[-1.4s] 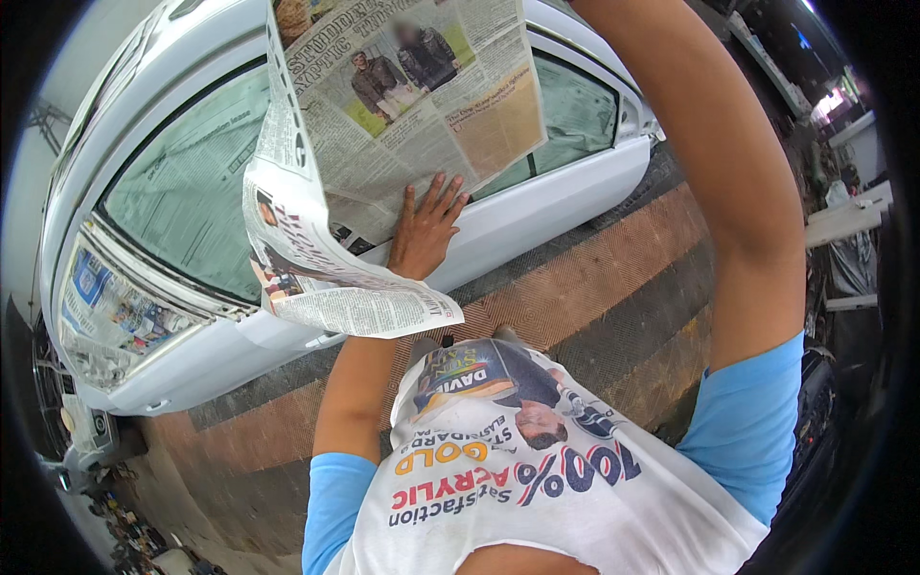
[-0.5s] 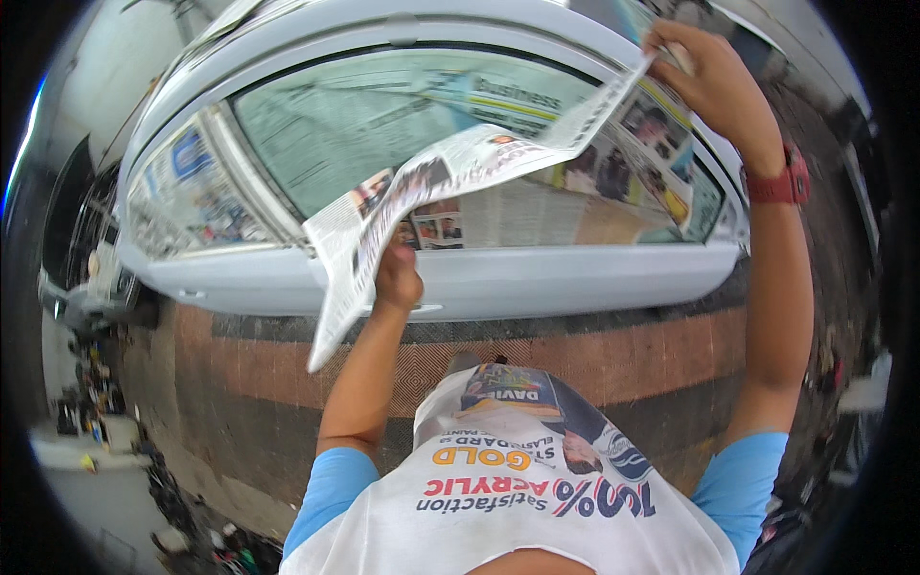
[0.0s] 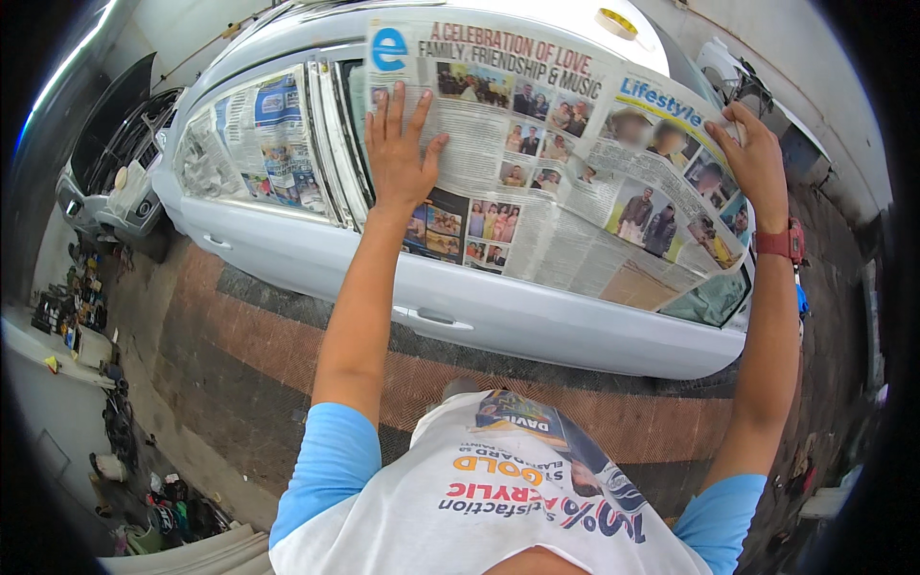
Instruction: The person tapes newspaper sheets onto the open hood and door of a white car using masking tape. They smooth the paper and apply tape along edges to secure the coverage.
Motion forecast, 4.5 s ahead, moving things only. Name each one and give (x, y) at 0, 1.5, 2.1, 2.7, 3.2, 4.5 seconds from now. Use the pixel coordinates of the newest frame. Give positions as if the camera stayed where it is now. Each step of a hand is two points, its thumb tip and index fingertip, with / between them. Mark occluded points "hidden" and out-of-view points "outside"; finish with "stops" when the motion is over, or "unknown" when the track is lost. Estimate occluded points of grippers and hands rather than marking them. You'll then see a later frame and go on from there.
newspaper sheet with blue e logo and Lifestyle heading: (546, 165) (574, 185) (553, 182) (556, 189) (545, 179) (496, 172)
roll of masking tape: hidden (667, 316) (655, 321) (653, 252) (632, 200) (630, 183)
left hand: (446, 133)/(431, 94) (451, 246)/(446, 216) (429, 251)/(419, 226) (429, 174)/(412, 144) (430, 139)/(416, 105) (395, 98)/(375, 77)
right hand: (715, 126)/(730, 116) (620, 298)/(658, 277) (610, 309)/(639, 286) (593, 254)/(622, 221) (569, 222)/(588, 177) (569, 195)/(590, 152)

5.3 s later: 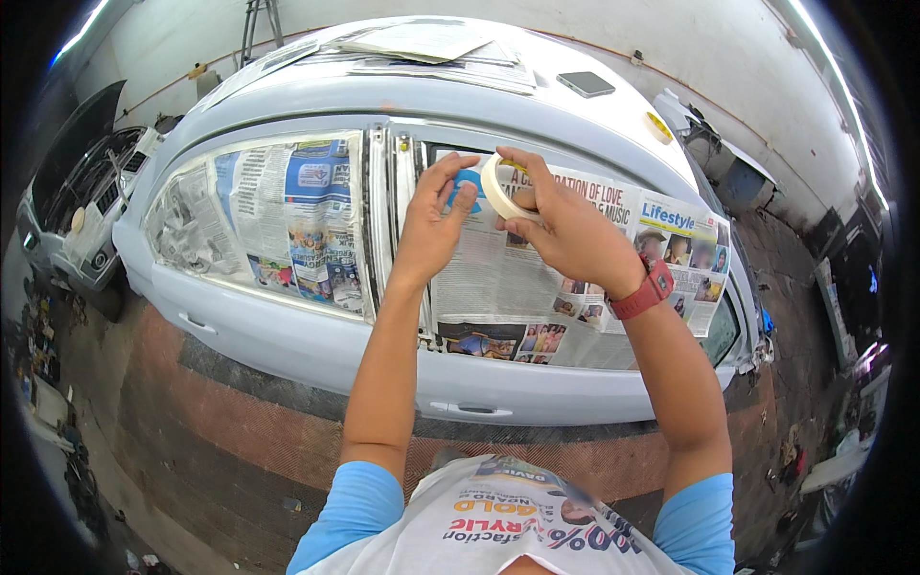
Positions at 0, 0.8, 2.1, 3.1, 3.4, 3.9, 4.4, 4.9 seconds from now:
newspaper sheet with blue e logo and Lifestyle heading: (568, 280) (576, 266) (564, 261) (567, 274) (573, 273) (599, 274) (590, 272) (581, 274)
roll of masking tape: (509, 188) (631, 178) hidden hidden hidden (714, 220) hidden hidden
left hand: (477, 187)/(470, 160) (443, 168)/(449, 172) (439, 149)/(430, 155) (514, 191)/(505, 166) (565, 229)/(549, 180) (562, 226)/(544, 175) (640, 312)/(668, 277) (624, 324)/(659, 293)
right hand: (512, 226)/(505, 155) (608, 202)/(601, 175) (565, 182)/(585, 194) (566, 182)/(573, 180) (560, 193)/(565, 184) (707, 224)/(704, 216) (686, 215)/(690, 214) (666, 228)/(676, 229)

